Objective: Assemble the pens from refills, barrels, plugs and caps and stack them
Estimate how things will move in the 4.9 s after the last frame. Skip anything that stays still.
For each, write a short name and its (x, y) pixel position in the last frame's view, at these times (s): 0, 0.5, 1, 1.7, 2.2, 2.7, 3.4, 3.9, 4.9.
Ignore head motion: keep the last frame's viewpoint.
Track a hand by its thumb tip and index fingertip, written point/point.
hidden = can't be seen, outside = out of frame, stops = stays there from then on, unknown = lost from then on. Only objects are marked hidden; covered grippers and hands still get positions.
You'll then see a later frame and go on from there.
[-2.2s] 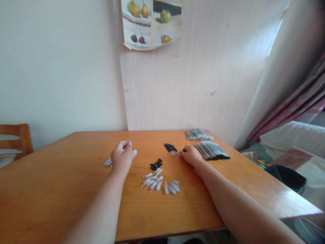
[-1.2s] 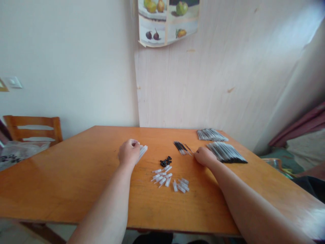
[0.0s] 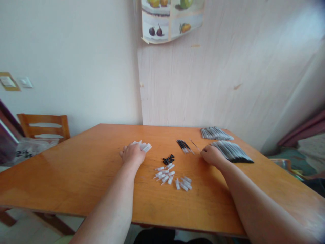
black ink refill: (196, 146) (196, 145) (196, 139) (196, 137) (192, 139) (188, 142) (176, 147) hidden hidden
translucent pen barrel: (137, 148) (137, 147) (144, 138) (151, 140) (162, 148) (164, 150) stops
left hand: (141, 151)/(141, 150) (141, 149)/(140, 150) (144, 142)/(148, 139) (155, 142)/(155, 142) (164, 150)/(166, 148) (165, 152)/(169, 151) (169, 153)/(171, 153) stops
right hand: (203, 154)/(204, 157) (203, 153)/(204, 157) (203, 146)/(202, 148) (202, 139)/(200, 138) (204, 137)/(202, 136) (201, 138)/(199, 138) (188, 146)/(183, 144) (181, 159)/(174, 157) (182, 156)/(181, 157)

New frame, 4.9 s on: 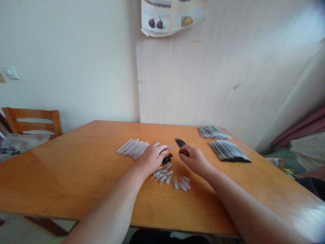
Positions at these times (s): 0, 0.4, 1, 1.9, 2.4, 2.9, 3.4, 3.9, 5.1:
translucent pen barrel: (165, 150) (166, 152) (167, 153) (168, 154) (168, 155) (169, 155) (170, 155) stops
left hand: (167, 152)/(170, 151) (169, 154)/(171, 154) (170, 155)/(172, 155) (170, 155)/(173, 155) (171, 156)/(172, 156) stops
right hand: (181, 156)/(180, 156) (182, 151)/(181, 150) (182, 153)/(181, 152) (181, 154)/(179, 152) (181, 154)/(180, 154) (182, 154)/(181, 155) (181, 151)/(184, 160) (181, 152)/(182, 154) (183, 149)/(184, 154)

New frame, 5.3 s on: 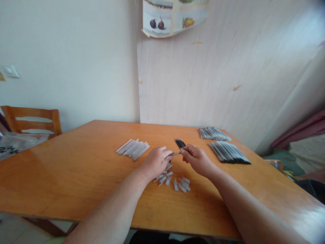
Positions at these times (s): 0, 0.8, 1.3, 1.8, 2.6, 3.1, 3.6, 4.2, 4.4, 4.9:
translucent pen barrel: (171, 155) (171, 154) (173, 154) (173, 153) (173, 153) (173, 152) (166, 145) (164, 142) (161, 143) (160, 144)
small black pen plug: (181, 152) (182, 152) (182, 149) (182, 149) (183, 150) (183, 148) (173, 137) (168, 133) (161, 130) (151, 133)
translucent pen cap: (186, 180) (186, 180) (186, 180) (186, 180) (186, 180) (186, 180) (186, 180) (185, 176) (185, 173) (183, 163)
left hand: (172, 158)/(174, 159) (172, 158)/(174, 159) (172, 155)/(171, 162) (172, 157)/(172, 159) (172, 155)/(171, 159) (172, 155)/(171, 158) (166, 150)/(167, 149) (165, 147)/(165, 146) (164, 146)/(163, 145) (165, 143)/(162, 144)
right hand: (181, 152)/(183, 157) (182, 152)/(183, 157) (184, 148)/(184, 152) (183, 148)/(186, 154) (185, 148)/(187, 153) (185, 146)/(185, 152) (188, 169)/(189, 169) (189, 177)/(188, 175) (188, 174)/(189, 172) (184, 163)/(185, 164)

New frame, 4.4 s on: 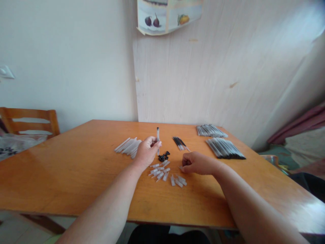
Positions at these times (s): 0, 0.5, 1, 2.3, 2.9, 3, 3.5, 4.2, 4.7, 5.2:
translucent pen barrel: (158, 140) (157, 141) (159, 142) (161, 144) (162, 145) (162, 145) (163, 143) (164, 142) (170, 147) (175, 152)
small black pen plug: (158, 128) (147, 131) (149, 132) (150, 136) (150, 136) (150, 136) (152, 133) (160, 131) (179, 148) hidden
translucent pen cap: (181, 169) (180, 160) (175, 155) (173, 153) (172, 152) (172, 152) (172, 150) (167, 152) (172, 143) (177, 135)
left hand: (161, 143)/(160, 143) (161, 140)/(159, 142) (163, 141)/(161, 142) (165, 143)/(163, 145) (166, 142)/(164, 146) (166, 143)/(164, 146) (166, 142)/(164, 144) (167, 145)/(167, 142) (169, 150)/(172, 148) (168, 151)/(171, 149)
right hand: (184, 170)/(186, 168) (180, 160)/(182, 161) (175, 156)/(175, 158) (175, 154)/(174, 157) (176, 154)/(175, 157) (175, 154)/(175, 157) (175, 153)/(175, 156) (180, 146)/(181, 150) (180, 145)/(181, 153) (179, 153)/(183, 159)

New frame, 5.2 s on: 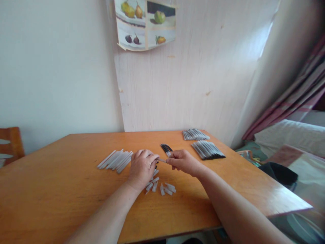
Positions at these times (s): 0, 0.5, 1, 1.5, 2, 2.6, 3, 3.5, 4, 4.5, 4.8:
translucent pen barrel: (164, 161) (176, 141) (205, 142) (211, 146) (211, 146) hidden hidden hidden hidden hidden hidden
translucent pen cap: (164, 143) (168, 135) hidden hidden hidden hidden hidden hidden hidden hidden hidden
left hand: (157, 160)/(160, 158) (152, 156)/(151, 148) (150, 155)/(149, 148) (150, 155)/(149, 148) (150, 155)/(148, 149) (150, 155)/(149, 149) (150, 155)/(149, 150) (149, 154)/(148, 150) (137, 148)/(136, 145) (127, 155)/(127, 158) (127, 161)/(127, 163)
right hand: (167, 161)/(171, 166) (185, 146)/(187, 151) (205, 142)/(206, 147) (210, 150)/(212, 155) (209, 152)/(211, 156) (208, 155)/(211, 157) (212, 151)/(213, 155) (212, 150)/(212, 156) (202, 149)/(204, 156) (187, 149)/(191, 156) (176, 142)/(181, 149)

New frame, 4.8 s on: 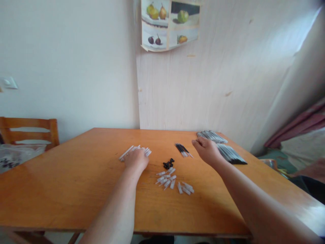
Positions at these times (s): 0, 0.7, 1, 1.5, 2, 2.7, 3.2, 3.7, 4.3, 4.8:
translucent pen barrel: (146, 154) (153, 152) (155, 148) (156, 150) (155, 150) (155, 149) (155, 148) (155, 149) (155, 149) (159, 149)
black ink refill: hidden hidden hidden (185, 150) (188, 152) (189, 152) (192, 153) (192, 153) (194, 149) (189, 146)
left hand: (145, 156)/(144, 158) (151, 155)/(152, 153) (155, 151)/(159, 149) (159, 153)/(160, 148) (160, 151)/(160, 147) (160, 150)/(161, 147) (160, 150)/(160, 147) (160, 150)/(161, 147) (160, 150)/(160, 147) (160, 152)/(162, 149)
right hand: (194, 142)/(199, 149) (190, 148)/(193, 155) (195, 150)/(196, 153) (193, 155)/(194, 157) (195, 157)/(197, 159) (195, 157)/(197, 159) (196, 157)/(198, 160) (196, 157)/(198, 158) (199, 155)/(198, 158) (200, 146)/(201, 144)

